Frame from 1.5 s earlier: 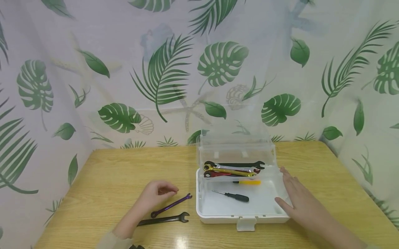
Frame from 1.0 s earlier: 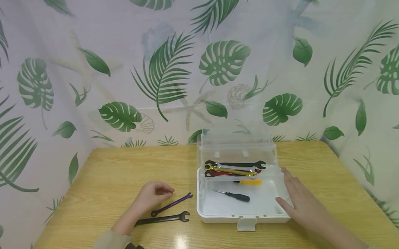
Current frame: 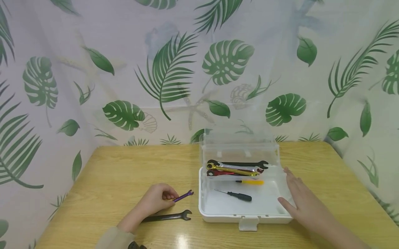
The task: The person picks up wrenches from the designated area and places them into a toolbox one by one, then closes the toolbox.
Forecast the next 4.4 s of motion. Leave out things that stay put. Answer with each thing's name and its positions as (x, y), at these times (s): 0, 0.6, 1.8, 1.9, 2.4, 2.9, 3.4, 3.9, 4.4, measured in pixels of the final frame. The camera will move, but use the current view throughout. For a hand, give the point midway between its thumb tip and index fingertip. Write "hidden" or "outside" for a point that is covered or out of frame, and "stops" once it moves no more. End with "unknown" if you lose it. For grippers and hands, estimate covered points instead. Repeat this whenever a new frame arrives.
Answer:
purple wrench: (174, 201) (175, 199) (174, 198) (174, 198) (175, 191) (179, 183) (187, 177) (202, 169) (218, 164)
left hand: (184, 195) (185, 194) (184, 192) (184, 192) (184, 186) (187, 179) (195, 173) (207, 166) (221, 161)

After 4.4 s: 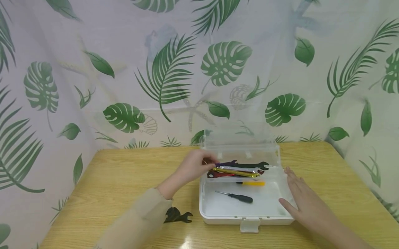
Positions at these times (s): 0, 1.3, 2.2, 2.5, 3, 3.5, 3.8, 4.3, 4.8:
purple wrench: (218, 165) (236, 165) stops
left hand: (221, 161) (238, 160) (237, 159) (236, 158) (230, 158) (222, 159) (214, 162) (198, 169) (184, 173)

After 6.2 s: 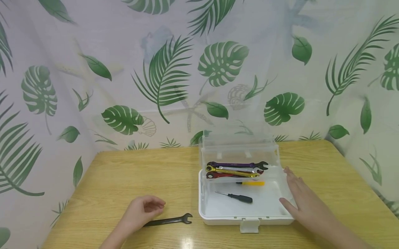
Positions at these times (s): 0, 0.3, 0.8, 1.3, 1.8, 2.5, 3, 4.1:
black wrench: (164, 221) (164, 221) (164, 222) (164, 221) (165, 220) (165, 219) (164, 216) (165, 183)
left hand: (174, 201) (175, 207) (176, 213) (175, 215) (175, 215) (175, 212) (176, 210) (176, 179)

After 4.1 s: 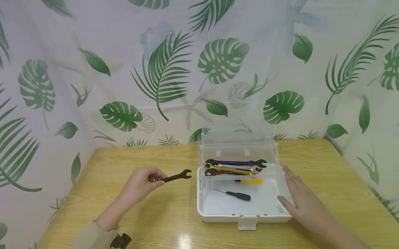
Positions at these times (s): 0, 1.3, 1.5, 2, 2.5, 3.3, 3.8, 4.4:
black wrench: (164, 180) (224, 161) (232, 161) (241, 164) (240, 168) stops
left hand: (174, 176) (226, 157) (233, 157) (242, 159) (242, 162) (242, 158) (238, 155) (225, 150)

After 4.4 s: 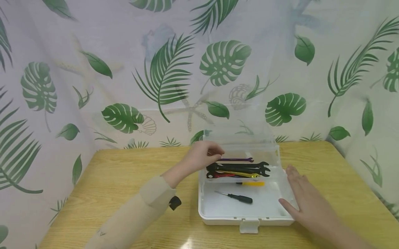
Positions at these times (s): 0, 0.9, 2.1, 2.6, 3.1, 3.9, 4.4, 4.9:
left hand: (227, 153) (205, 147) (205, 151) (208, 148) (210, 147) (210, 146) stops
right hand: (281, 178) (278, 151) (278, 147) (278, 146) (277, 145) (276, 141) (273, 139) (273, 139)

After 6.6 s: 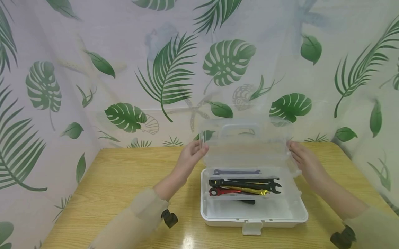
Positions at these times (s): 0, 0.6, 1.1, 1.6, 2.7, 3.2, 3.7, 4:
clear toolbox lid with white handle: (247, 140) (250, 148) (252, 159) (254, 167) (254, 180) (254, 184) (254, 187) (254, 188)
left hand: (211, 142) (214, 149) (214, 155) (213, 160) (215, 182) (215, 187) (214, 190) (215, 191)
right hand: (289, 141) (290, 148) (296, 155) (297, 161) (299, 182) (299, 187) unknown

